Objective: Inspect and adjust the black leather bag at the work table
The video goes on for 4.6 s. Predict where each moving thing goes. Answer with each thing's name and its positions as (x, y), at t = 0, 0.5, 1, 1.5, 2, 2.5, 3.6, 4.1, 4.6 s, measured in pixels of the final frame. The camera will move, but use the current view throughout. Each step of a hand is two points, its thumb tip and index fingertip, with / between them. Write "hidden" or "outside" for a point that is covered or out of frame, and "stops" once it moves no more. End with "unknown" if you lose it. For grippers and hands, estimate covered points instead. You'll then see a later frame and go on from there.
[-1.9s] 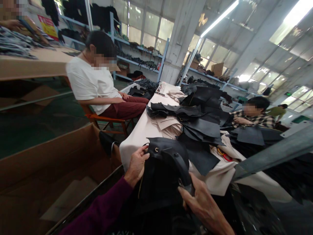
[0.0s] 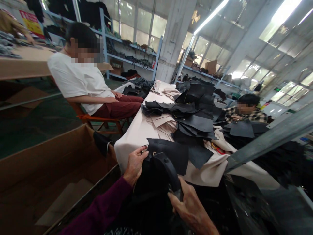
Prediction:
black curved handheld tool: (170, 173) (185, 173) (218, 160) (212, 179) (179, 192) (174, 177) (171, 154) (164, 151) (158, 148)
black leather zippered bag panels: (156, 170) (159, 175) (153, 135) (154, 144) (153, 146) (151, 145) (150, 138) (150, 139) (148, 146)
left hand: (150, 152)/(148, 147) (150, 157)/(149, 150) (143, 115)/(141, 107) (154, 167)/(160, 166) (139, 168)/(144, 164) (139, 166)/(144, 162) (139, 162)/(145, 154) (132, 163)/(140, 158) (127, 139)/(130, 134)
right hand: (172, 194)/(172, 191) (180, 188)/(182, 187) (213, 177)/(215, 180) (208, 194)/(209, 196) (181, 210)/(180, 209) (173, 193)/(174, 192) (168, 163)/(169, 165) (162, 162)/(162, 164) (157, 157)/(159, 160)

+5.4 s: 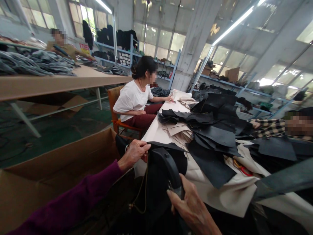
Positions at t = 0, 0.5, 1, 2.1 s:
black curved handheld tool: (171, 170) (206, 170) hidden (200, 195)
black leather zippered bag panels: (157, 176) (156, 150) (174, 141) (172, 153)
left hand: (152, 145)/(147, 152) (151, 126)/(148, 131) (173, 158)/(174, 159) (167, 159)/(168, 162)
right hand: (171, 188)/(172, 187) (203, 186)/(203, 187) unknown

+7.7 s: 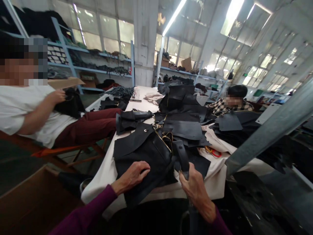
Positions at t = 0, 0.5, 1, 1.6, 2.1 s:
black curved handheld tool: (182, 157) (176, 172) (153, 168) (150, 179) (180, 176)
black leather zippered bag panels: (143, 159) (141, 165) (130, 190) (128, 208) (129, 177)
left hand: (149, 167)/(150, 166) (145, 134)/(146, 138) (136, 163)/(141, 160) (128, 173)/(134, 163) (108, 142)/(116, 135)
right hand: (181, 172)/(183, 169) (179, 193)/(177, 185) (152, 191)/(155, 184) (147, 213)/(150, 202) (174, 199)/(179, 200)

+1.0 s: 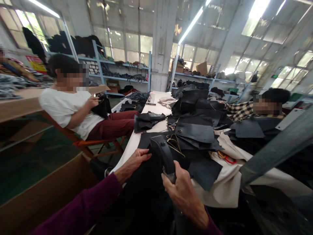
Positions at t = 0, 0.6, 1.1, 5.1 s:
black curved handheld tool: (166, 157) (163, 163) (187, 162) (178, 164)
black leather zippered bag panels: (146, 176) (144, 190) (146, 165) (139, 157)
left hand: (153, 152)/(156, 151) (147, 159)/(150, 153) (135, 133)/(139, 129) (155, 164)/(158, 164)
right hand: (165, 172)/(167, 169) (161, 186)/(163, 180) (181, 178)/(185, 180) (177, 180)/(177, 174)

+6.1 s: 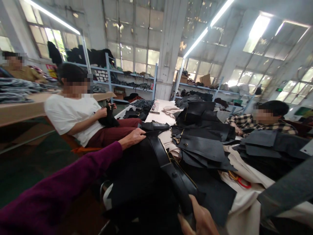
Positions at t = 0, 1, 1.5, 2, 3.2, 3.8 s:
black curved handheld tool: (180, 189) (143, 169) (135, 193) (197, 179) (176, 208) (214, 208)
black leather zippered bag panels: (135, 189) (106, 227) outside (124, 143) (143, 168) (134, 143)
right hand: (182, 211)/(181, 207) (138, 205)/(145, 193) (133, 216)/(140, 203) (194, 201)/(199, 206) (177, 232)/(177, 232) outside

